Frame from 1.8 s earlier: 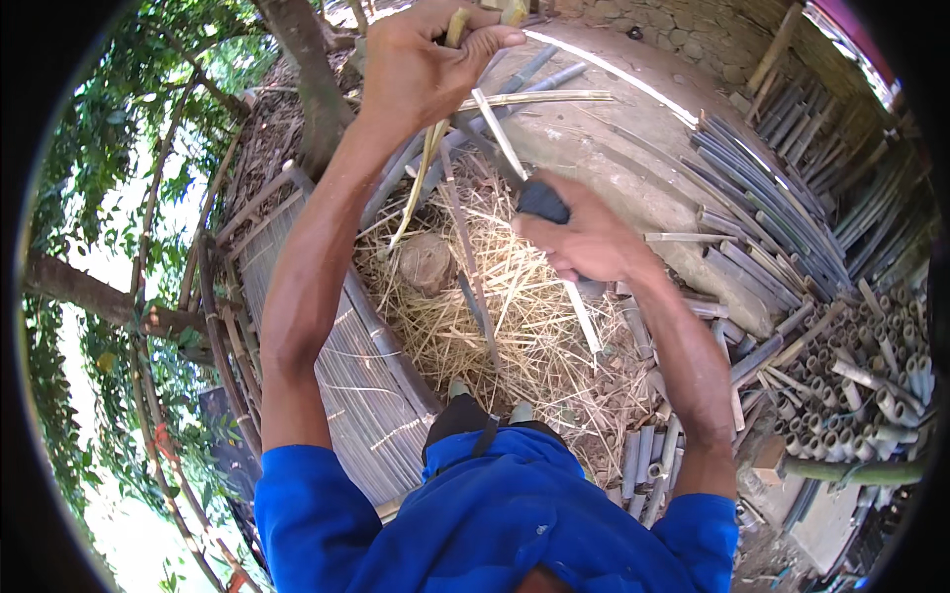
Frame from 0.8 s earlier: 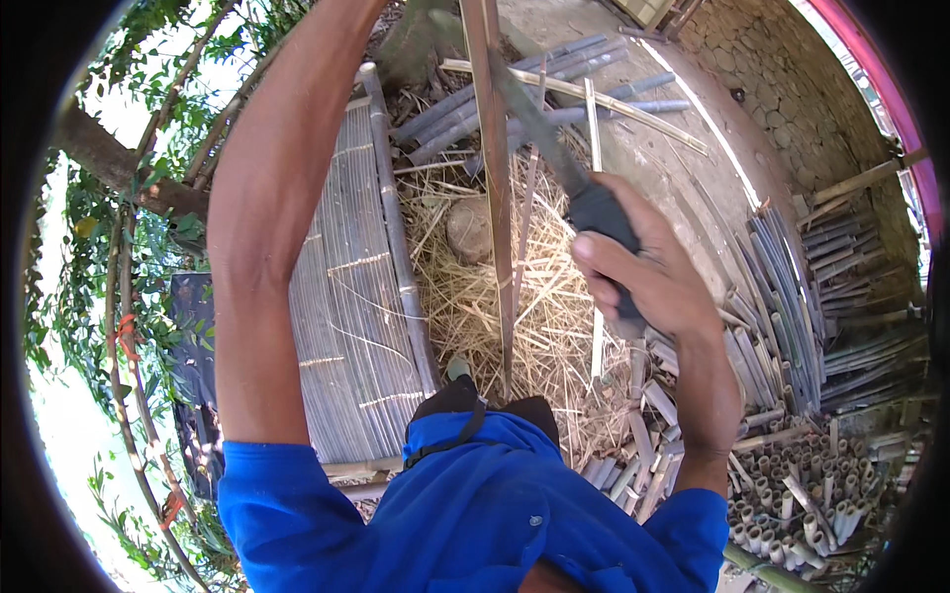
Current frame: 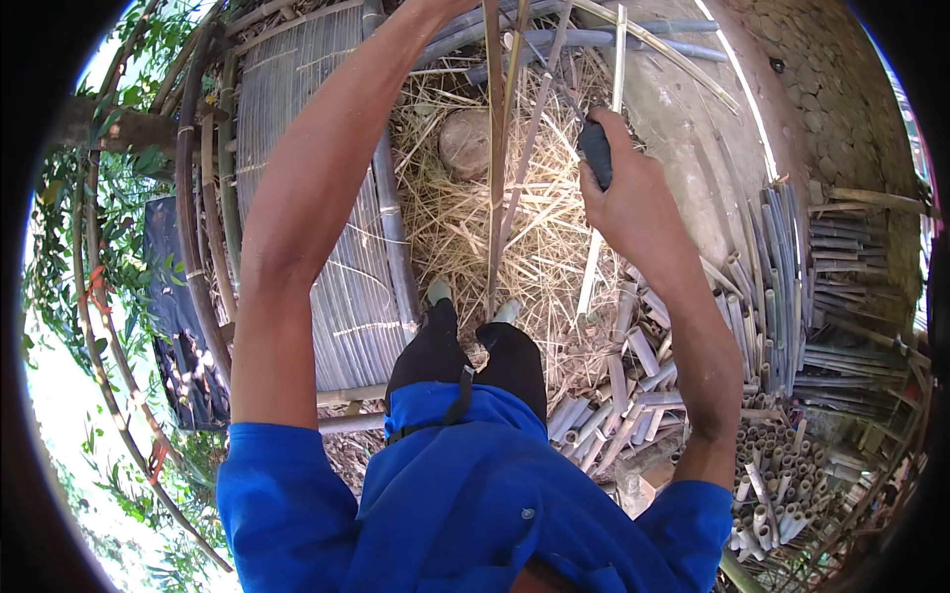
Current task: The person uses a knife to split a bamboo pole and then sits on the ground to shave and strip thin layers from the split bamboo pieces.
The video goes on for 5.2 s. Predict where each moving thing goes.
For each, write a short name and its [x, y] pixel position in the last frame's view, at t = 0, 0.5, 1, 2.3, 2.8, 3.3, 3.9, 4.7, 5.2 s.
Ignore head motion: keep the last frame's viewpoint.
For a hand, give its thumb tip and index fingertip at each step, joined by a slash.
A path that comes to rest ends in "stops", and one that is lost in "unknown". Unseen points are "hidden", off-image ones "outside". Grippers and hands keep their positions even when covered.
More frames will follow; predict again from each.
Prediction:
machete with black handle: [572, 104] [493, 142] [487, 197] [493, 249] [492, 294] [489, 290] [497, 316] [504, 323] [510, 309]
long split bamboo strip: [499, 104] [452, 115] [446, 132] [460, 205] [463, 193] [468, 210] [486, 220] [505, 217] [473, 202]
left hand: outside outside outside [469, 113]/[465, 111] [482, 139]/[471, 134] [481, 188]/[476, 185] [502, 189]/[499, 186] [517, 182]/[509, 181] [453, 130]/[468, 144]
right hand: [580, 164]/[594, 124] [506, 187]/[519, 158] [496, 217]/[503, 196] [500, 269]/[504, 253] [493, 312]/[499, 314] [488, 307]/[494, 306] [494, 329]/[500, 332] [515, 335]/[522, 333] [508, 322]/[516, 314]

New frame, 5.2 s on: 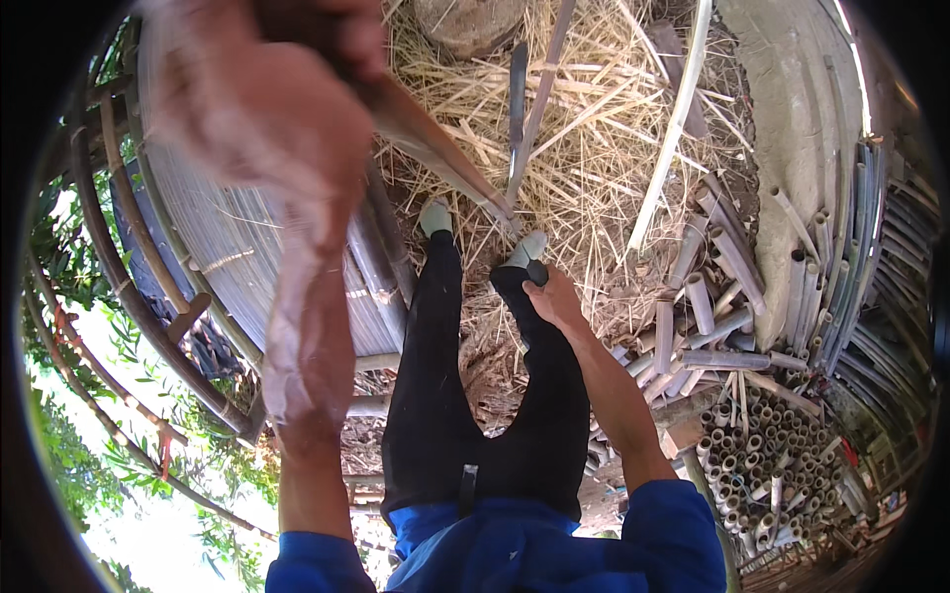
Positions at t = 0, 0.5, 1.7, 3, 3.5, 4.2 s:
machete with black handle: [527, 258] [629, 237] [350, 141] [429, 140] [479, 177] [583, 193]
long split bamboo strip: [401, 119] hidden [230, 310] [190, 275] [179, 262] hidden
long brown bamboo strip: [546, 82] [546, 82] [546, 82] [546, 82] [546, 82] [553, 19]
right hand: [522, 281]/[536, 264] [617, 254]/[632, 246] [359, 186]/[370, 136] [421, 178]/[445, 148] [465, 205]/[489, 184] [563, 260]/[574, 251]

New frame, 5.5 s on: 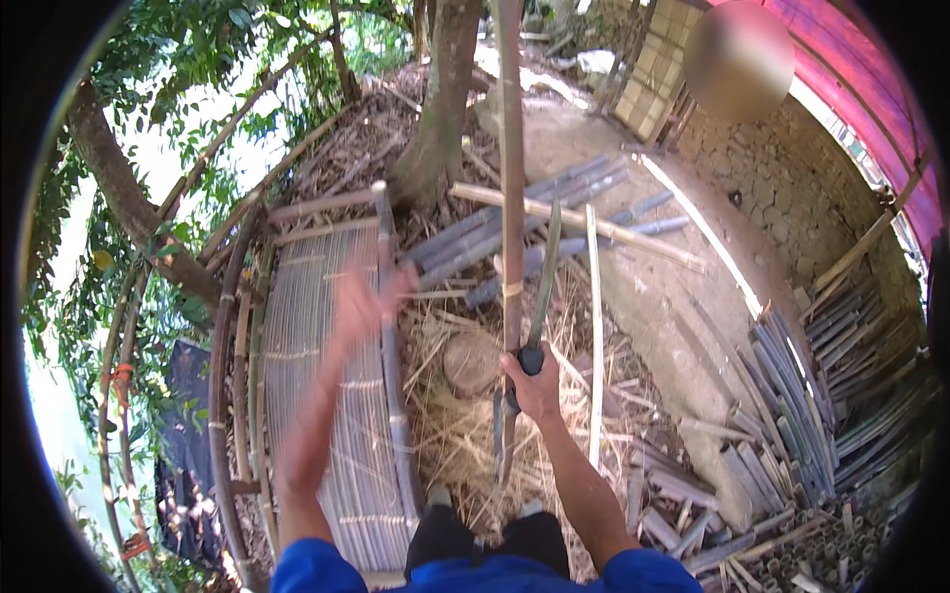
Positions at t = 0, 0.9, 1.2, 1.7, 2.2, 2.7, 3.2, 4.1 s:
machete with black handle: [540, 304] [608, 387] [598, 418] [687, 387] [740, 450] [732, 453] [739, 433] [670, 438]
long brown bamboo strip: [514, 208] [482, 290] [443, 265] [560, 292] [583, 336] [586, 351] [603, 343] [591, 350]
left hand: [408, 280]/[391, 257] [119, 520]/[154, 473] [424, 490]/[484, 379] [672, 356]/[691, 316] [672, 406]/[706, 386] [674, 414]/[703, 397] [786, 421]/[808, 397] [675, 363]/[647, 340]
right hand: [508, 357]/[519, 352] [586, 426]/[601, 415] [603, 443]/[616, 423] [664, 472]/[682, 425] [702, 526]/[739, 475] [690, 532]/[738, 486] [706, 509]/[729, 480] [667, 472]/[672, 447]

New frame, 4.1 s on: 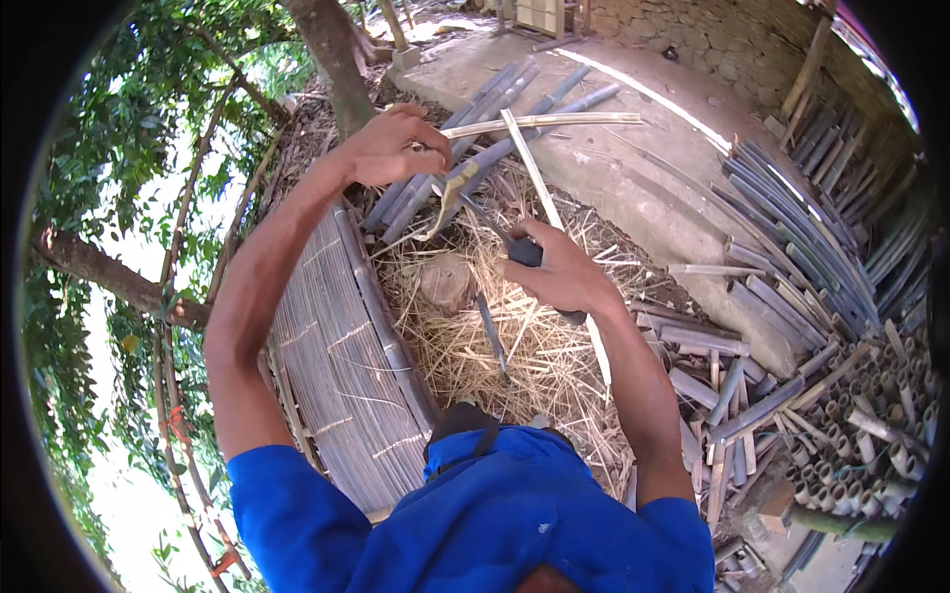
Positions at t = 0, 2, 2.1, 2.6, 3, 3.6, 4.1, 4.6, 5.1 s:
machete with black handle: [497, 230] [239, 188] [242, 198] [259, 214] [283, 229] [340, 262] [340, 266] [410, 333] [412, 311]
long brown bamboo strip: [450, 200] [287, 212] [287, 220] [286, 242] [296, 255] [313, 260] [318, 269] [319, 273] [376, 290]
left hand: [442, 162]/[435, 161] [161, 92]/[176, 101] [175, 105]/[188, 112] [204, 144]/[207, 148] [208, 147]/[211, 153] [235, 175]/[237, 182] [270, 193]/[273, 200] [263, 194]/[267, 201] [369, 265]/[368, 267]
right hand: [509, 263]/[515, 241] [251, 215]/[267, 206] [254, 218]/[269, 212] [276, 231]/[287, 222] [305, 245]/[307, 222] [363, 275]/[361, 256] [363, 278]/[367, 264] [425, 339]/[434, 330] [424, 321]/[435, 320]

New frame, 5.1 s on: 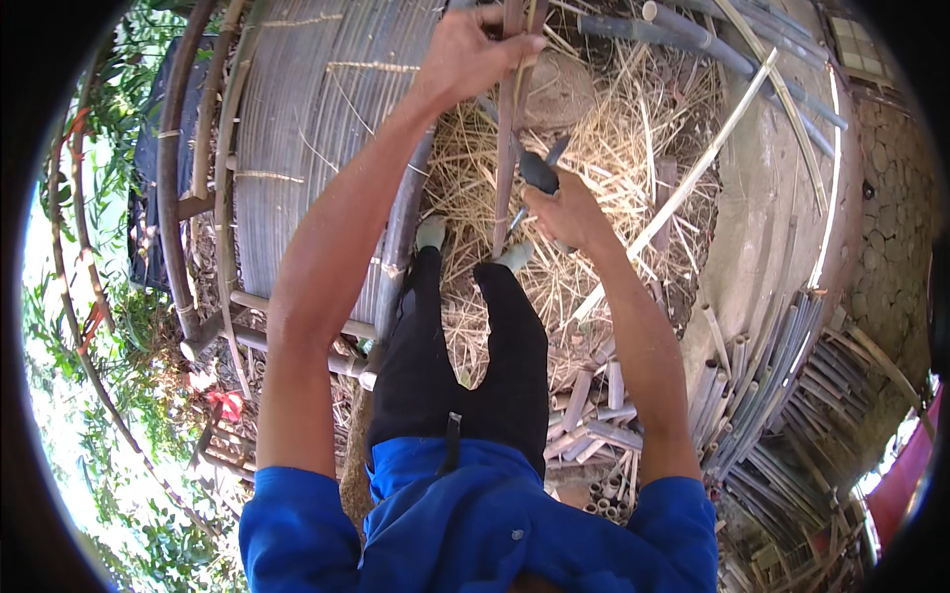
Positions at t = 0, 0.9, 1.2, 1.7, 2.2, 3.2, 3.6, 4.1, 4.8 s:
machete with black handle: [520, 151] [526, 193] [525, 222] [529, 219] [523, 239] [516, 271] [510, 262] [515, 268] [602, 217]
long brown bamboo strip: [509, 89] [516, 120] [521, 121] [527, 134] [532, 124] [537, 129] [539, 131] [443, 109] [179, 179]
left hand: [546, 45]/[529, 35] [584, 35]/[575, 31] [592, 37]/[584, 30] [608, 34]/[598, 24] [615, 43]/[607, 34] unknown
right hand: [529, 193]/[539, 195] [516, 224]/[529, 208] [513, 249]/[520, 247] [522, 240]/[535, 235] [503, 250]/[510, 256] [501, 276]/[505, 283] [505, 274]/[514, 278] [511, 281]/[524, 276] [639, 267]/[647, 255]

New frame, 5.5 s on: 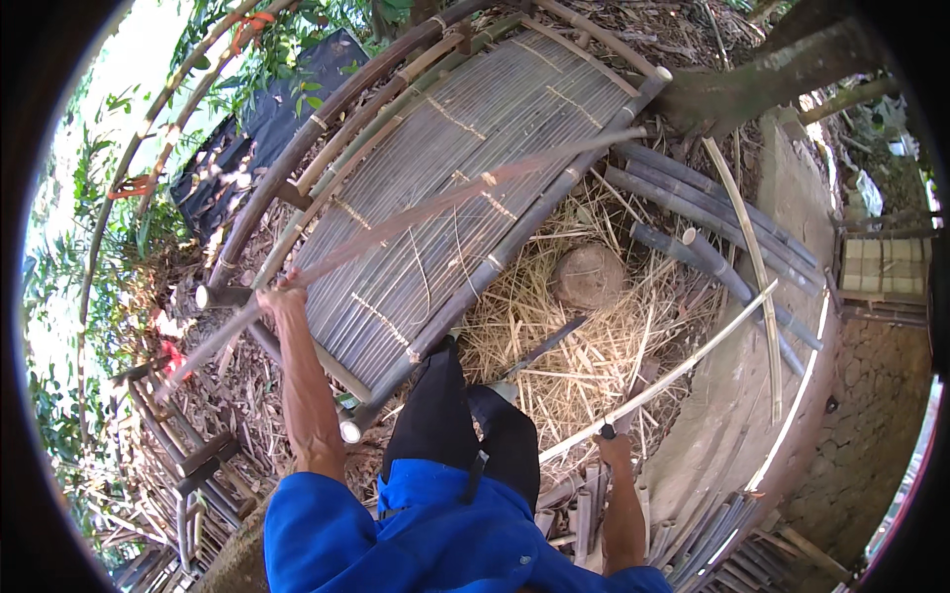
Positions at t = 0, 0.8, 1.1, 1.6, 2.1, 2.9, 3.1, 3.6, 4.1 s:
machete with black handle: [615, 421] [595, 340] [594, 336] [575, 351] [593, 279] [654, 307] [685, 324] [656, 291] [580, 316]
long split bamboo strip: [327, 200] [327, 200] [327, 200] [346, 178] [390, 131] [608, 263] [639, 269] [650, 277] [601, 228]
long brown bamboo strip: [393, 227] [386, 192] [386, 192] [386, 192] [386, 192] [386, 192] [386, 192] hidden hidden
left hand: [259, 283]/[276, 274] [329, 268]/[354, 265] [354, 209]/[347, 214] [337, 198]/[337, 186] [338, 175]/[336, 161] [620, 253]/[610, 242] [642, 246]/[625, 241] [654, 168]/[652, 197] [592, 63]/[582, 79]
right hand: [596, 438]/[611, 445] [563, 361]/[585, 364] [571, 362]/[588, 369] [567, 371]/[587, 376] [567, 319]/[588, 320] [631, 362]/[650, 362] [653, 370]/[667, 374] [621, 321]/[635, 328] [564, 311]/[579, 320]

